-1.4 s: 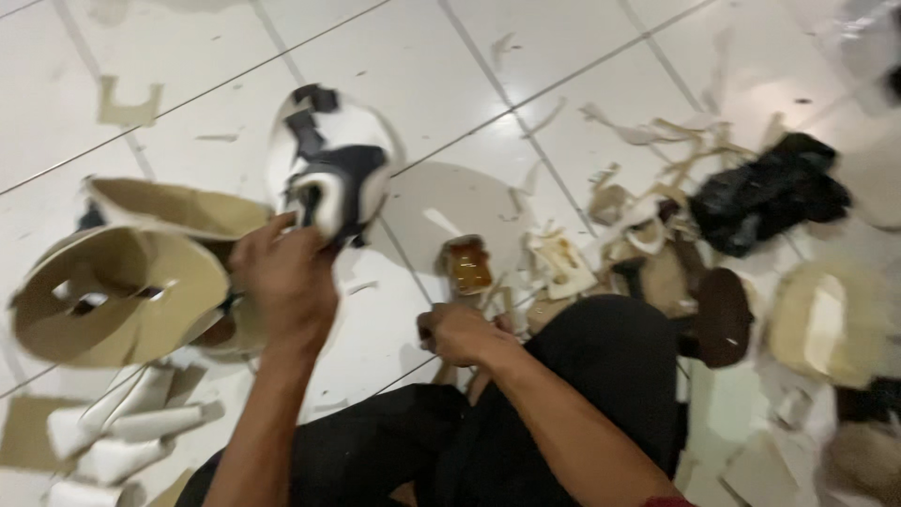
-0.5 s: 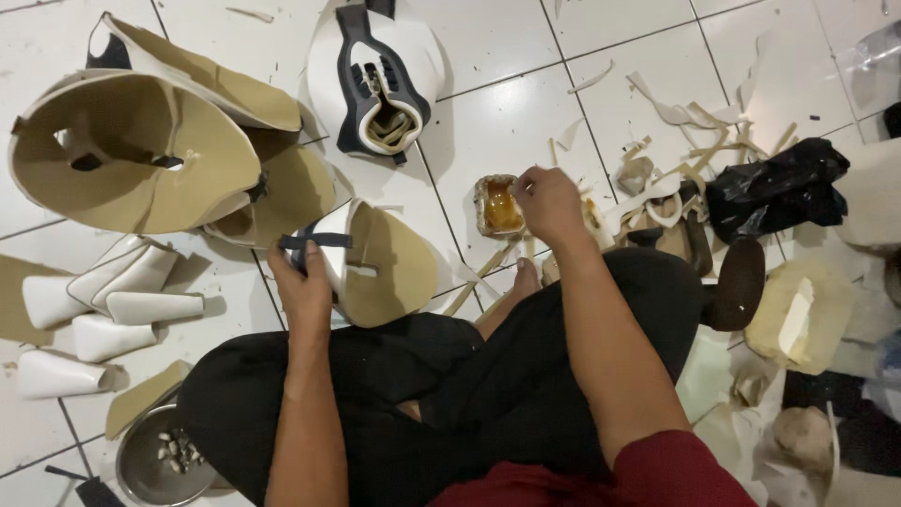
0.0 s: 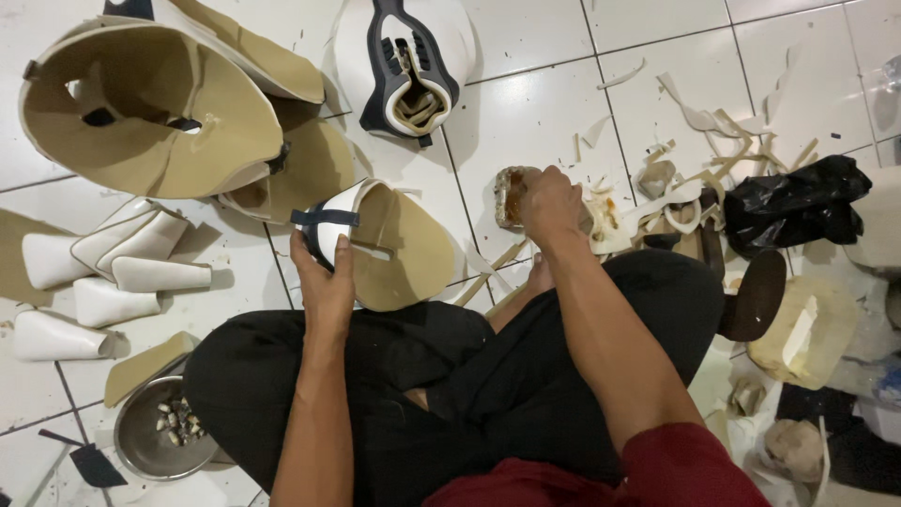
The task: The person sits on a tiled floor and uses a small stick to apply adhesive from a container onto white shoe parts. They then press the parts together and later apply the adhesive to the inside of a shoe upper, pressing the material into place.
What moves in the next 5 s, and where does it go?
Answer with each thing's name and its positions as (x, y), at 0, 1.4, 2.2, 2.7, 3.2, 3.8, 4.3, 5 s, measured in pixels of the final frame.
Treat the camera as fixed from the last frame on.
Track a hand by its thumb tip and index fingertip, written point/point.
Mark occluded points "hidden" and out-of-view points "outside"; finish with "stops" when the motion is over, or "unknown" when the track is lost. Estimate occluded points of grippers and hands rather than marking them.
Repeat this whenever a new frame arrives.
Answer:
small thin glue applicator stick: hidden (408, 247) (391, 231) (398, 238) (395, 239) (406, 239) (416, 238) (396, 243)
left hand: (346, 237)/(296, 229) (384, 260)/(388, 241) (383, 273)/(388, 237) (380, 275)/(386, 236) (378, 272)/(385, 238) (378, 272)/(388, 233) stops
right hand: (533, 185)/(530, 188) (414, 256)/(414, 249) (409, 247)/(410, 245) (413, 250)/(412, 246) (405, 251)/(407, 246) (408, 269)/(404, 264) (424, 239)/(427, 236) (404, 250)/(404, 246)

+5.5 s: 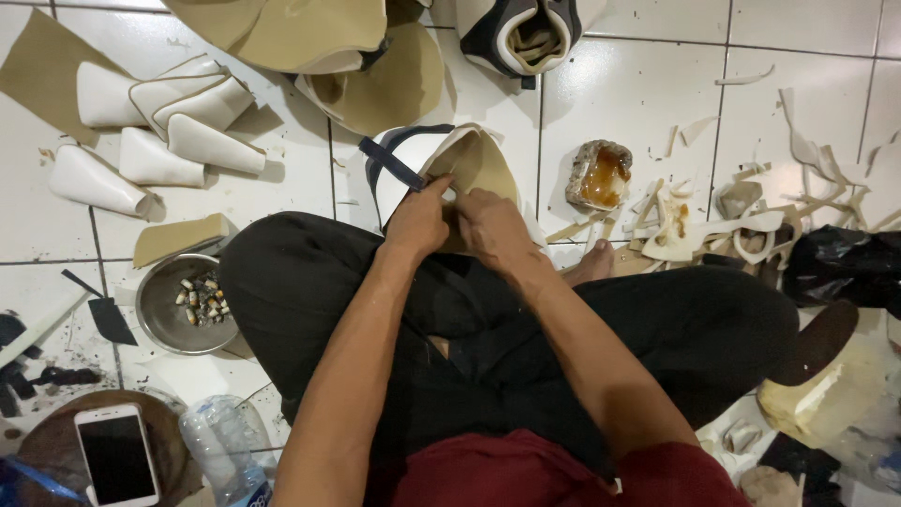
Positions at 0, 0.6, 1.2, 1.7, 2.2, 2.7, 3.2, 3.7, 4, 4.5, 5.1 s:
small thin glue applicator stick: (467, 198) (472, 216) (469, 194) (539, 184) (611, 174) (602, 172) (613, 178) (515, 254) (474, 212) (465, 184) (450, 185)
left hand: (434, 214)/(450, 176) (435, 213)/(454, 177) (434, 216)/(454, 178) (438, 216)/(451, 181) (442, 222)/(451, 186) (441, 215)/(447, 186) (446, 213)/(449, 187) (443, 212)/(443, 196) (438, 214)/(444, 189) stops
right hand: (461, 217)/(463, 213) (485, 228)/(478, 224) (481, 202)/(481, 198) (459, 220)/(458, 215) (613, 182)/(623, 179) (609, 175)/(611, 173) (626, 182)/(632, 187) (539, 251)/(539, 243) (485, 215)/(491, 208) (479, 194)/(481, 188) (460, 220)/(464, 218)

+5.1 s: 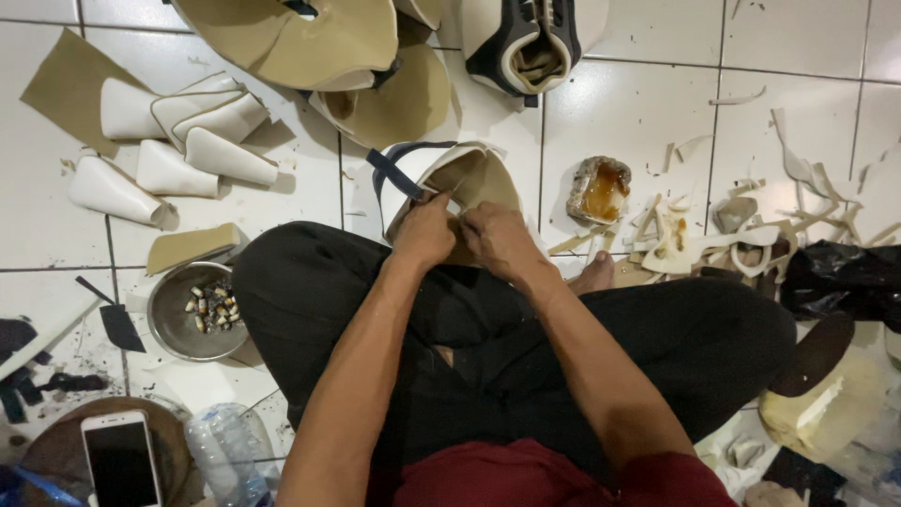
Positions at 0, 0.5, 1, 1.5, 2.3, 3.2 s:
white shoe upper with tan lining and navy heel strap: (450, 199) (458, 201) (462, 197) (455, 192) (468, 210) outside
small thin glue applicator stick: (455, 197) (576, 226) (515, 224) (468, 195) (557, 274) (560, 211)
left hand: (439, 226)/(447, 195) (438, 223)/(443, 192) (425, 228)/(378, 171) (416, 227)/(386, 164) (415, 211)/(392, 170) outside
right hand: (464, 232)/(468, 230) (581, 234)/(584, 226) (525, 234)/(526, 229) (485, 202)/(484, 200) (574, 293)/(569, 284) (544, 264)/(538, 260)

